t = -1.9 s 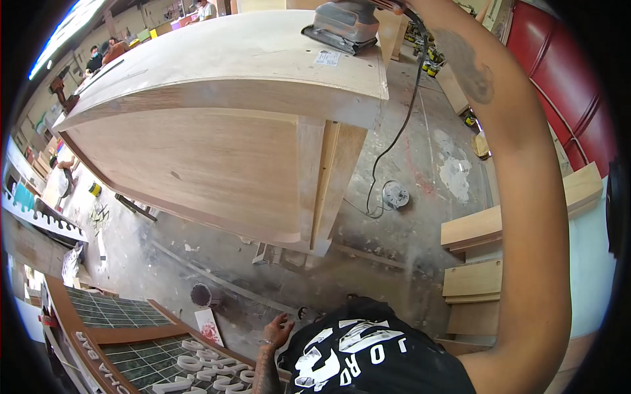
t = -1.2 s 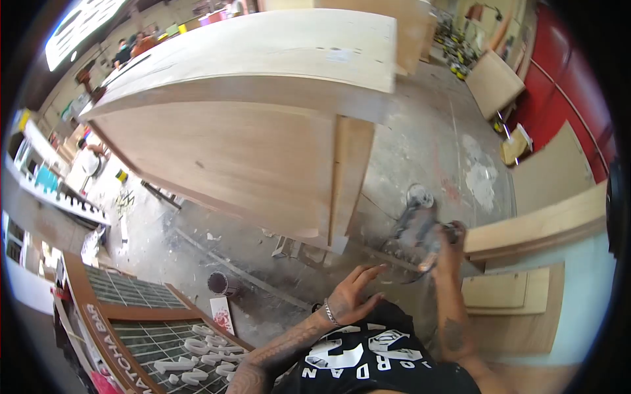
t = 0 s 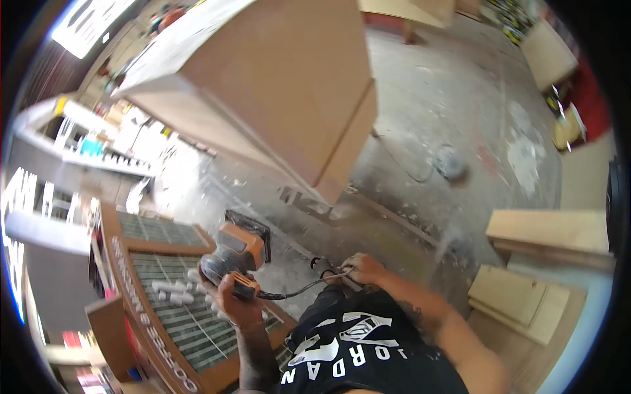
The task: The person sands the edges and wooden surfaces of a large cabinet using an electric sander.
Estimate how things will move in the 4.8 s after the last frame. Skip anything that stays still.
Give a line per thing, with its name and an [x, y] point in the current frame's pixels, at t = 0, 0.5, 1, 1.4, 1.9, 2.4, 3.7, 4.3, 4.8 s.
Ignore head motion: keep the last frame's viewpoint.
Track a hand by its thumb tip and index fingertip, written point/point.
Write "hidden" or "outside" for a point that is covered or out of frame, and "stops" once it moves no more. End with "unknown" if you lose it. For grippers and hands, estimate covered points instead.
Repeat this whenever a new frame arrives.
gray and orange corded electric sander: [238, 252] [110, 314] [96, 345] [117, 317] [128, 313] [134, 317] [263, 243] [224, 236] [201, 209]
left hand: [229, 279]/[206, 258] [114, 354]/[113, 339] [116, 385]/[106, 366] [124, 356]/[121, 337] [137, 351]/[131, 332] [146, 355]/[136, 335] [264, 260]/[236, 246] [222, 247]/[210, 245] [200, 217]/[193, 217]
right hand: [344, 273]/[342, 265] [428, 239]/[427, 235] [435, 231]/[435, 229] [412, 230]/[411, 227] [326, 269]/[317, 265] [324, 272]/[318, 269] [277, 250]/[290, 210] [138, 67]/[160, 32] [155, 49]/[168, 34]

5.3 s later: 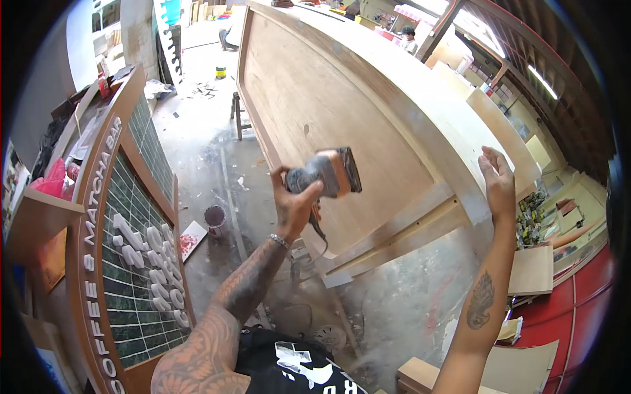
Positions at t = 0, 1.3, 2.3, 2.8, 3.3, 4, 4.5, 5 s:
gray and orange corded electric sander: [325, 174] [330, 60] [321, 47] [310, 41] [319, 43] stops
left hand: [318, 182]/[292, 171] [323, 55]/[309, 46] [319, 57]/[310, 34] [307, 42]/[295, 27] [318, 53]/[310, 30] [313, 50]/[304, 29] [307, 56]/[305, 33] [310, 58]/[311, 37]

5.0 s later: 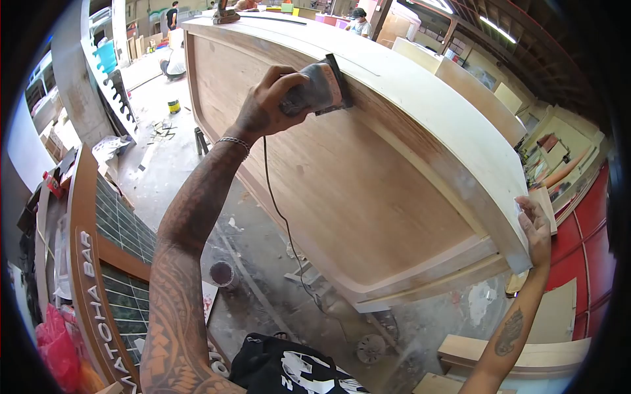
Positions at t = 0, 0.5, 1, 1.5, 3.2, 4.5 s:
gray and orange corded electric sander: [315, 88] [301, 75] [293, 79] [318, 75] [330, 94] [317, 88]
left hand: [307, 107]/[307, 77] [297, 89]/[283, 58] [291, 81]/[264, 66] [315, 76]/[284, 54] [331, 108]/[309, 72] [311, 107]/[309, 73]

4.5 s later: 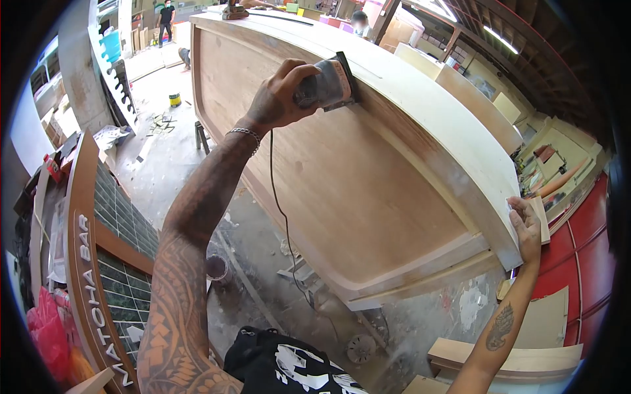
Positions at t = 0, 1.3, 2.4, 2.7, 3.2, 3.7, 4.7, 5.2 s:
gray and orange corded electric sander: [323, 85] [299, 74] [313, 89] [316, 93] [327, 85] [323, 87] [374, 118] [316, 82]
left hand: [317, 102]/[317, 71] [298, 75]/[273, 58] [313, 87]/[283, 78] [316, 96]/[290, 78] [329, 98]/[306, 64] [325, 96]/[300, 66] [372, 135]/[353, 95] [318, 91]/[293, 65]

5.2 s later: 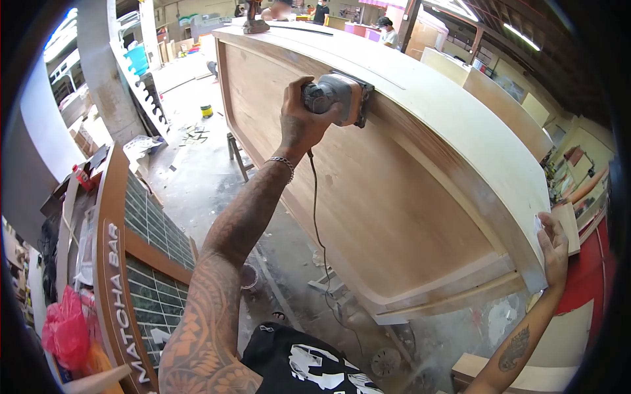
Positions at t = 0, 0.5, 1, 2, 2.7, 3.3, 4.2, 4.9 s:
gray and orange corded electric sander: [336, 98] [293, 67] [300, 76] [266, 62] [266, 61] [265, 61] [268, 61] [272, 67]
left hand: [339, 108]/[312, 82] [294, 70]/[272, 53] [307, 85]/[285, 63] [266, 65]/[250, 53] [266, 72]/[255, 52] [266, 71]/[256, 52] [270, 67]/[254, 51] [274, 75]/[258, 58]
right hand: [542, 232]/[542, 217] [549, 230]/[551, 220] [556, 233]/[557, 235] [555, 227]/[547, 243] [552, 229]/[549, 244] [549, 227]/[547, 242] stops

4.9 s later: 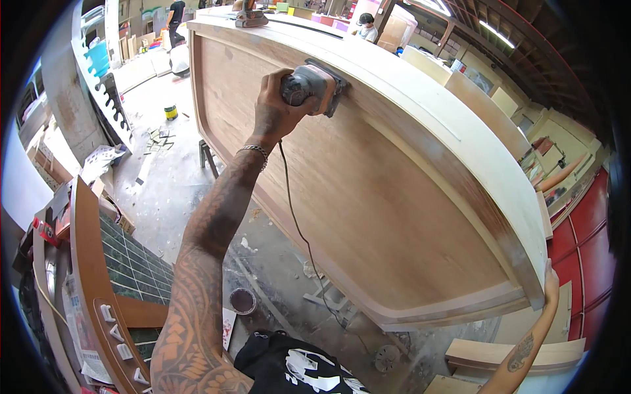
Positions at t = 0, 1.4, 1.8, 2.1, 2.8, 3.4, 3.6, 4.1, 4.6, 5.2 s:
gray and orange corded electric sander: [312, 89] [307, 86] [314, 92] [326, 100] [322, 95] [323, 96] [332, 103] [324, 98] [313, 89] [316, 91]
left hand: [314, 100]/[290, 72] [307, 101]/[292, 69] [312, 108]/[301, 77] [322, 116]/[311, 84] [321, 111]/[306, 78] [321, 111]/[305, 78] [336, 122]/[318, 88] [325, 114]/[309, 81] [314, 105]/[295, 73] [312, 103]/[296, 71]

